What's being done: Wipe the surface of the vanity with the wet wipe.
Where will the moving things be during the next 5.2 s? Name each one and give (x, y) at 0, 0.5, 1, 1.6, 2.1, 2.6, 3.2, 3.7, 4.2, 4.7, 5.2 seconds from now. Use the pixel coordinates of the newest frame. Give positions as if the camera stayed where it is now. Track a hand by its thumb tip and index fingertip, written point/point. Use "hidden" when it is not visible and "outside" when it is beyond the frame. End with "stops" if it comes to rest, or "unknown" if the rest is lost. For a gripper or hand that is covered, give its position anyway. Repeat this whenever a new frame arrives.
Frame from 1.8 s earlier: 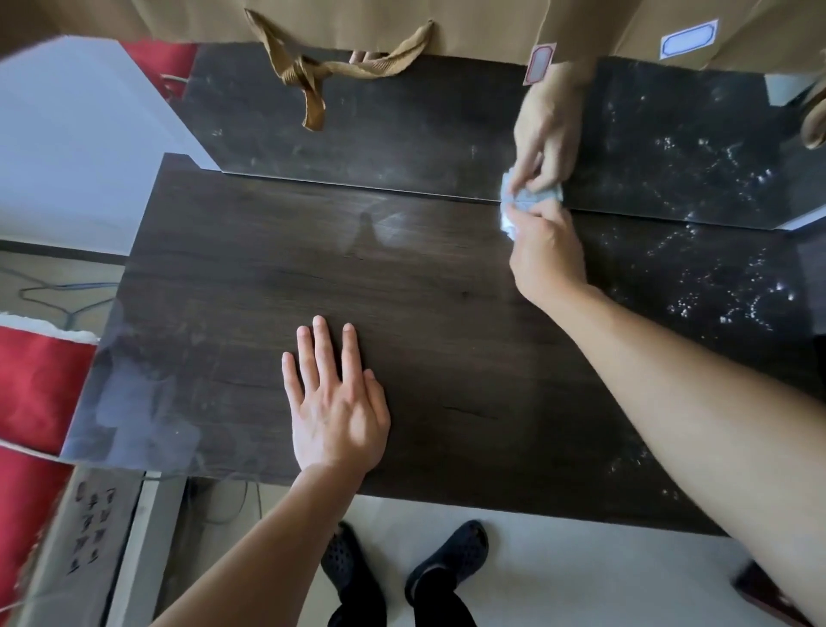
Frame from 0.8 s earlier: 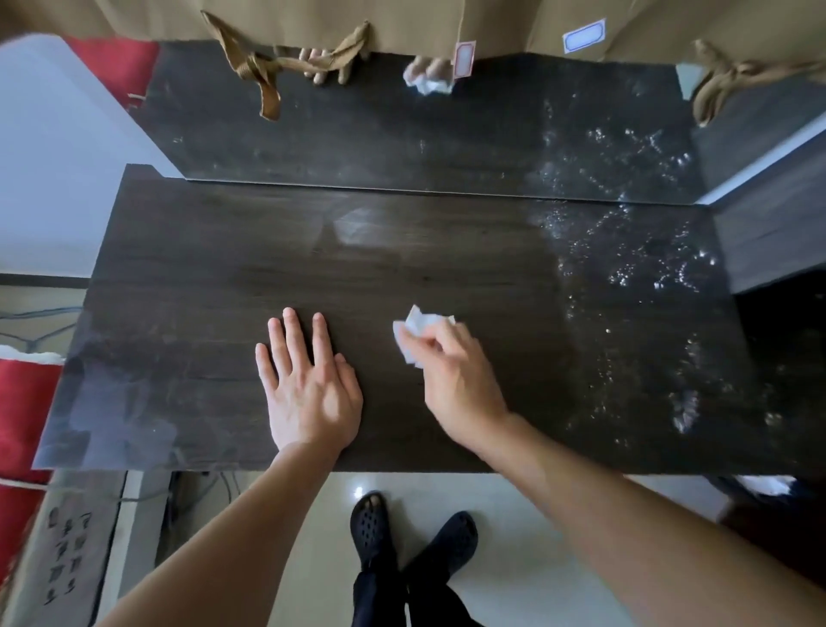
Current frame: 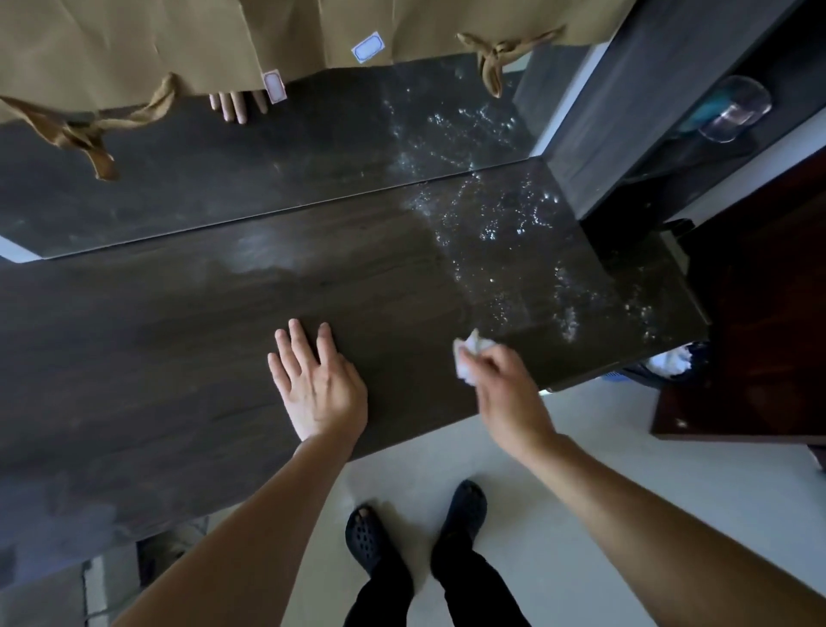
white wet wipe: (471, 356) (494, 287) (494, 251) (453, 248) (419, 265) (421, 276) (432, 204) (448, 185) (434, 181) (396, 223) (472, 303)
left hand: (336, 362)/(319, 330) (353, 345)/(325, 314) (357, 337)/(325, 311) stops
right hand: (476, 371)/(459, 347) (504, 308)/(483, 281) (507, 274)/(485, 245) (470, 272)/(446, 238) (439, 290)/(411, 260) (443, 301)/(414, 271) (449, 223)/(425, 192) (454, 193)/(442, 185) (440, 183)/(436, 179) (411, 233)/(395, 230) (482, 322)/(463, 303)

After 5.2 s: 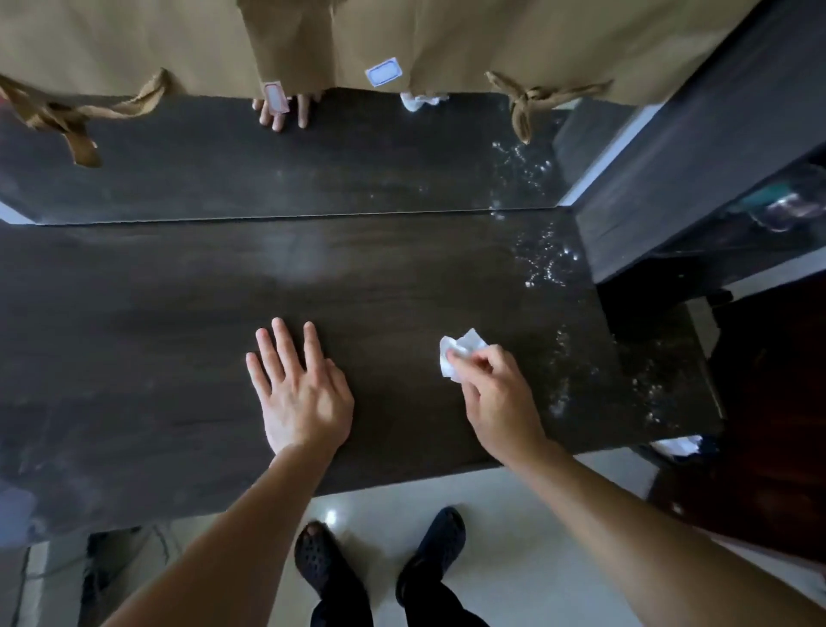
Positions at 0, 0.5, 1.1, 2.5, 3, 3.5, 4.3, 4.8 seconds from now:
white wet wipe: (461, 353) (613, 414) (610, 380) (537, 409) (507, 416) (576, 274) (571, 255) (551, 224)
left hand: (326, 364)/(303, 329) (422, 396)/(410, 362) (429, 396)/(410, 360) stops
right hand: (467, 376)/(451, 351) (610, 448)/(600, 411) (618, 404)/(603, 381) (548, 440)/(530, 403) (521, 443)/(492, 410) (577, 307)/(577, 273) (560, 283)/(566, 255) (508, 229)/(531, 222)

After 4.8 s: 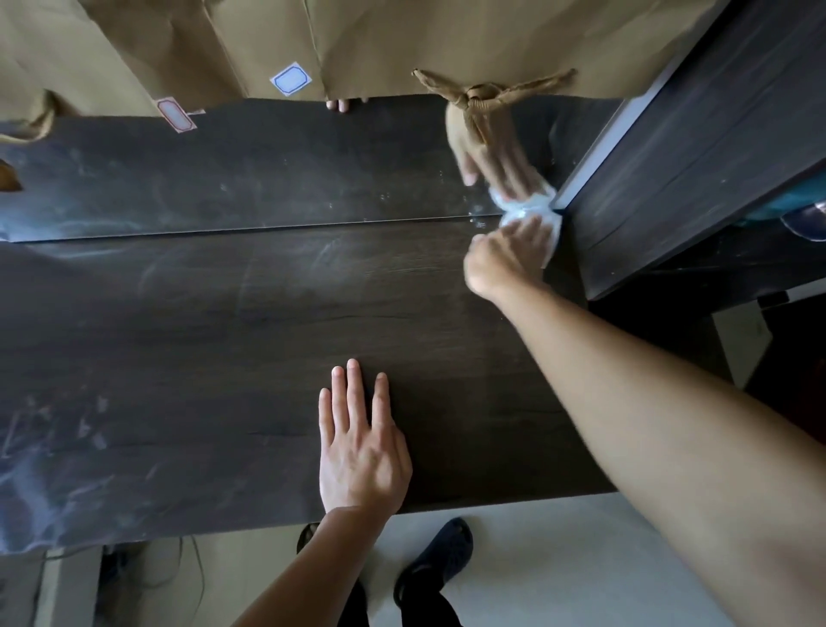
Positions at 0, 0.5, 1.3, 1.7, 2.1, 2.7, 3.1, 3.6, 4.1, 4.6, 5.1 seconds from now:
white wet wipe: (536, 230) (513, 232) (551, 258) (530, 267) (503, 310) (530, 259) (547, 302) (553, 480) (309, 513) (185, 535) (556, 527)
left hand: (386, 420)/(372, 381) (386, 421)/(374, 380) (387, 421)/(373, 379) (387, 421)/(373, 379) (388, 421)/(374, 379) (386, 420)/(372, 378) (385, 421)/(371, 380) (350, 450)/(353, 408) (77, 584)/(84, 536) outside (204, 594)/(225, 577)
right hand: (485, 236)/(516, 226) (454, 240)/(478, 232) (531, 290)/(546, 267) (495, 305)/(523, 264) (485, 360)/(496, 306) (497, 303)/(519, 260) (508, 350)/(534, 304) (562, 520)/(545, 478) (325, 526)/(305, 526) (203, 539)/(181, 546) (548, 532)/(543, 532)

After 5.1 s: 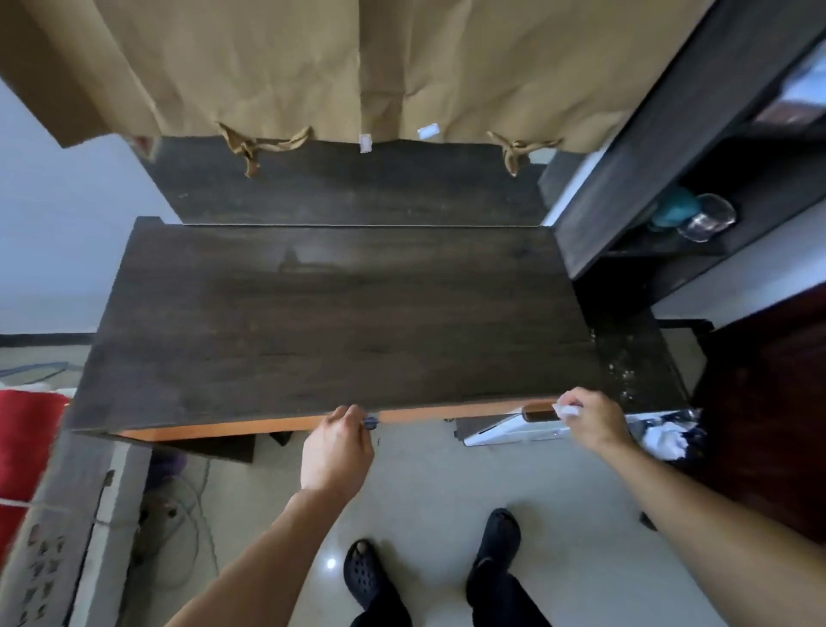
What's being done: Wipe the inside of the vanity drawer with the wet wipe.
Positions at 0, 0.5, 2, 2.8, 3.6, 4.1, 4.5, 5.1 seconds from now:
white wet wipe: (567, 410) (688, 434) (645, 327) (664, 359) (633, 314) (612, 326) (608, 327) (592, 308)
left hand: (357, 423)/(363, 421) (560, 374)/(557, 373) (583, 334)/(565, 314) stops
right hand: (562, 415)/(559, 414) (690, 423)/(689, 428) (645, 344)/(639, 324) (655, 379)/(660, 363) (621, 332)/(628, 314) (622, 342)/(606, 323) (617, 343)/(601, 324) (600, 325)/(585, 305)

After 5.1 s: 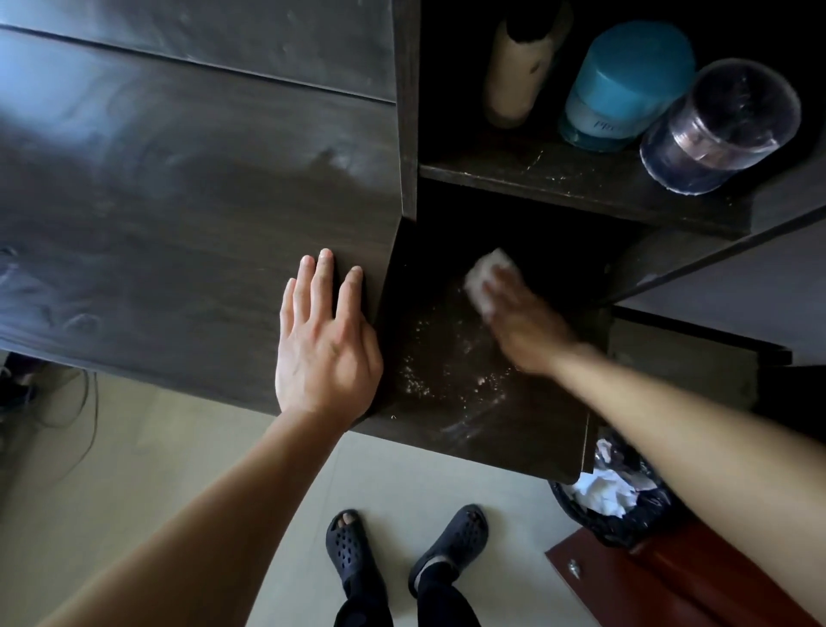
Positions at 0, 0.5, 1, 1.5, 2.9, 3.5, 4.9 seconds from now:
white wet wipe: (489, 279) (486, 245) (502, 221) (507, 268) (473, 419) (417, 426) (430, 277)
left hand: (355, 318)/(345, 271) (354, 317)/(346, 272) (354, 315)/(347, 271) (355, 315)/(346, 269) (278, 356)/(280, 304) (280, 334)/(277, 289) (285, 333)/(278, 284)
right hand: (491, 311)/(479, 272) (485, 274)/(474, 236) (499, 248)/(493, 205) (503, 272)/(498, 270) (479, 456)/(478, 412) (419, 457)/(415, 423) (437, 303)/(428, 277)

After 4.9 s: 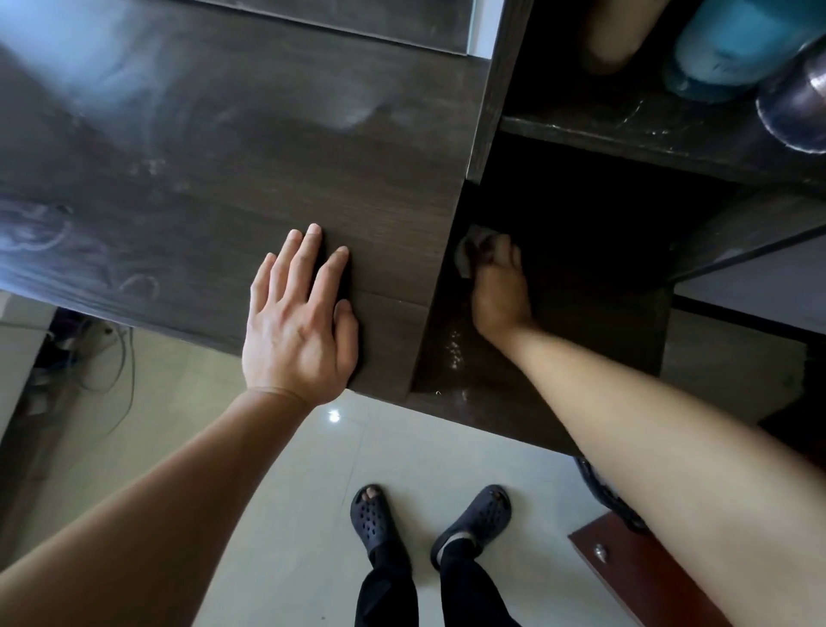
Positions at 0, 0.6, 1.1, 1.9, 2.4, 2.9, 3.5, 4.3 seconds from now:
white wet wipe: (478, 251) (454, 353) (429, 381) (480, 414) (434, 352) (575, 425) (535, 395) (535, 314)
right hand: (484, 278)/(475, 250) (480, 364)/(444, 349) (454, 404)/(416, 382) (503, 447)/(474, 412) (434, 403)/(428, 358) (562, 452)/(569, 426) (550, 421)/(546, 389) (555, 343)/(528, 321)

